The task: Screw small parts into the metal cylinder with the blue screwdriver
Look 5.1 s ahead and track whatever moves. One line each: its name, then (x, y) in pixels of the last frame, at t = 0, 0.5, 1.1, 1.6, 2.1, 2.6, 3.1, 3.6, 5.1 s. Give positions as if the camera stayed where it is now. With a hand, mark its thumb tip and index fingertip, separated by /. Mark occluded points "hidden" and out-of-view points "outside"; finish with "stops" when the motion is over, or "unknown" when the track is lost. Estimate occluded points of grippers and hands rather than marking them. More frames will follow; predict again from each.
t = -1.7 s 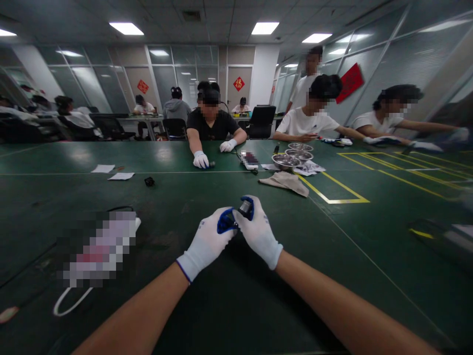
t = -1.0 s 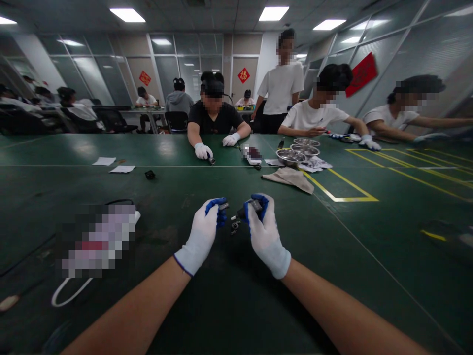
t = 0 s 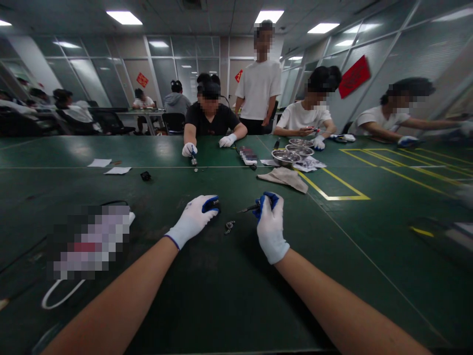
black metal cylinder housing with shaft: (251, 208) (258, 209) (257, 210) (255, 211) (254, 212) (253, 212) (258, 209) (264, 206) (241, 218)
small black cap: (215, 206) (228, 177) (214, 165) (212, 166) (216, 165) (216, 165) (216, 165) (216, 165) hidden
left hand: (216, 210)/(217, 197) (225, 180)/(226, 171) (213, 170)/(198, 161) (215, 169)/(207, 163) (217, 174)/(208, 167) (221, 198)/(217, 187) (230, 226)/(234, 216) (219, 218)/(225, 204) (234, 223)/(236, 220)

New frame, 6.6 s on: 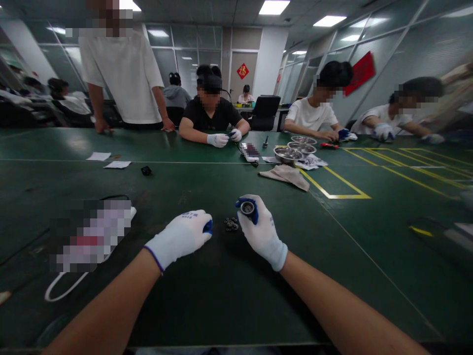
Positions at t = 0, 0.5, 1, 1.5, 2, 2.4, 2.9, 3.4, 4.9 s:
black metal cylinder housing with shaft: (248, 207) (247, 211) (235, 219) (233, 218) (247, 210) (248, 212) (241, 216) (240, 216) (252, 204)
left hand: (207, 235)/(210, 227) (225, 212)/(230, 206) (237, 219)/(235, 217) (235, 215)/(233, 215) (223, 223)/(226, 220) (222, 215)/(225, 212) (235, 216)/(234, 212) (238, 217)/(236, 217) (239, 234)/(237, 227)
right hand: (240, 211)/(239, 203) (237, 213)/(237, 204) (230, 225)/(230, 214) (229, 224)/(230, 214) (238, 210)/(240, 206) (236, 211)/(238, 207) (232, 217)/(235, 212) (232, 223)/(233, 213) (243, 206)/(246, 197)

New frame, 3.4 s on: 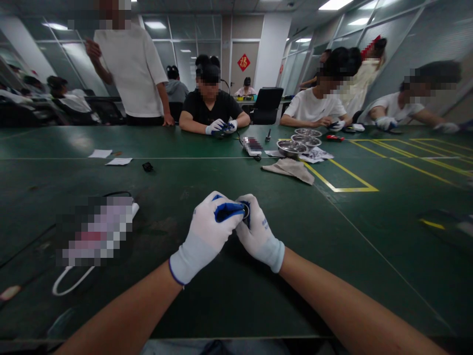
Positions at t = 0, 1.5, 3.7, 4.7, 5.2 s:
black metal cylinder housing with shaft: (244, 210) (257, 199) (220, 189) (208, 157) (208, 157)
black metal cylinder housing with shaft: hidden hidden hidden (315, 186) (297, 187)
left hand: (241, 211)/(238, 211) (242, 228)/(240, 222) (204, 199)/(206, 186) (221, 181)/(220, 176) (223, 186)/(223, 181)
right hand: (235, 218)/(235, 207) (246, 200)/(249, 192) unknown

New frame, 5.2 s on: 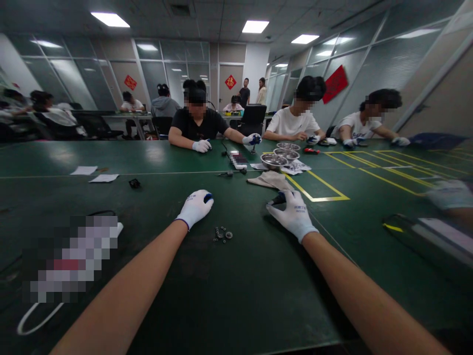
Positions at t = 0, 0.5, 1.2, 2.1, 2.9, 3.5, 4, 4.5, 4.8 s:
black metal cylinder housing with shaft: (280, 199) (249, 209) (226, 211) (232, 214) (227, 215) (247, 206) (246, 208) (243, 213) (241, 217)
small black cap: hidden hidden (212, 219) (215, 224) (206, 217) (202, 213) (218, 191) (213, 182) (208, 174)
small silver sleeve: hidden hidden hidden (209, 221) (207, 213) (209, 209) (210, 206) (209, 195) (209, 187)
left hand: (211, 200)/(212, 195) (208, 213)/(210, 204) (218, 223)/(214, 215) (214, 213)/(215, 217) (217, 217)/(215, 207) (198, 210)/(199, 203) (209, 208)/(208, 204) (214, 183)/(212, 181) (209, 175)/(207, 169)
right hand: (268, 205)/(276, 194) (235, 218)/(243, 203) (216, 215)/(222, 201) (220, 213)/(226, 207) (215, 216)/(218, 212) (245, 198)/(247, 201) (243, 201)/(245, 202) (238, 205)/(238, 207) (236, 208)/(235, 210)

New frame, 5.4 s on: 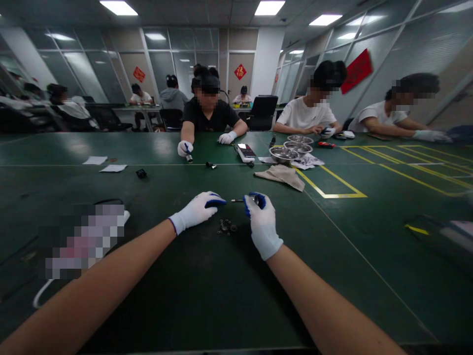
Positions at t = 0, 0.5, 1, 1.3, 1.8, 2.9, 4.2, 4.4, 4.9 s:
black metal cylinder housing with shaft: (254, 201) (252, 193) (246, 200) (237, 211) (232, 221) (247, 206) (232, 220) (231, 222) (228, 222)
left hand: (216, 208)/(225, 202) (219, 222)/(224, 218) (217, 219)/(220, 217) (216, 212)/(221, 202) (227, 221)/(228, 223) (220, 231)/(220, 225) (227, 223)/(229, 222) (227, 223)/(229, 227) (224, 223)/(223, 226)
right hand: (245, 194)/(249, 196) (242, 192)/(246, 188) (235, 202)/(239, 195) (225, 213)/(230, 213) (221, 224)/(224, 223) (237, 205)/(241, 205) (220, 226)/(222, 223) stops

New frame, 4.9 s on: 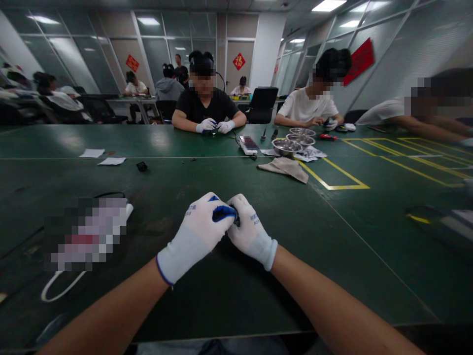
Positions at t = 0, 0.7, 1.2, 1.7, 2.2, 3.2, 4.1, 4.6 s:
black metal cylinder housing with shaft: (234, 214) (234, 209) (254, 196) (247, 199) (240, 209) (233, 207) (218, 192) (204, 198)
left hand: (231, 214)/(230, 217) (230, 211)/(230, 205) (223, 214)/(232, 209) (222, 215)/(225, 216) (232, 210)/(236, 208) (231, 209)/(231, 204) (221, 200)/(220, 185) (202, 202)/(208, 191)
right hand: (227, 219)/(227, 217) (229, 214)/(227, 211) (243, 194)/(246, 197) (236, 200)/(240, 200) (228, 212)/(231, 209) (230, 214)/(225, 204) (243, 208)/(245, 175) unknown

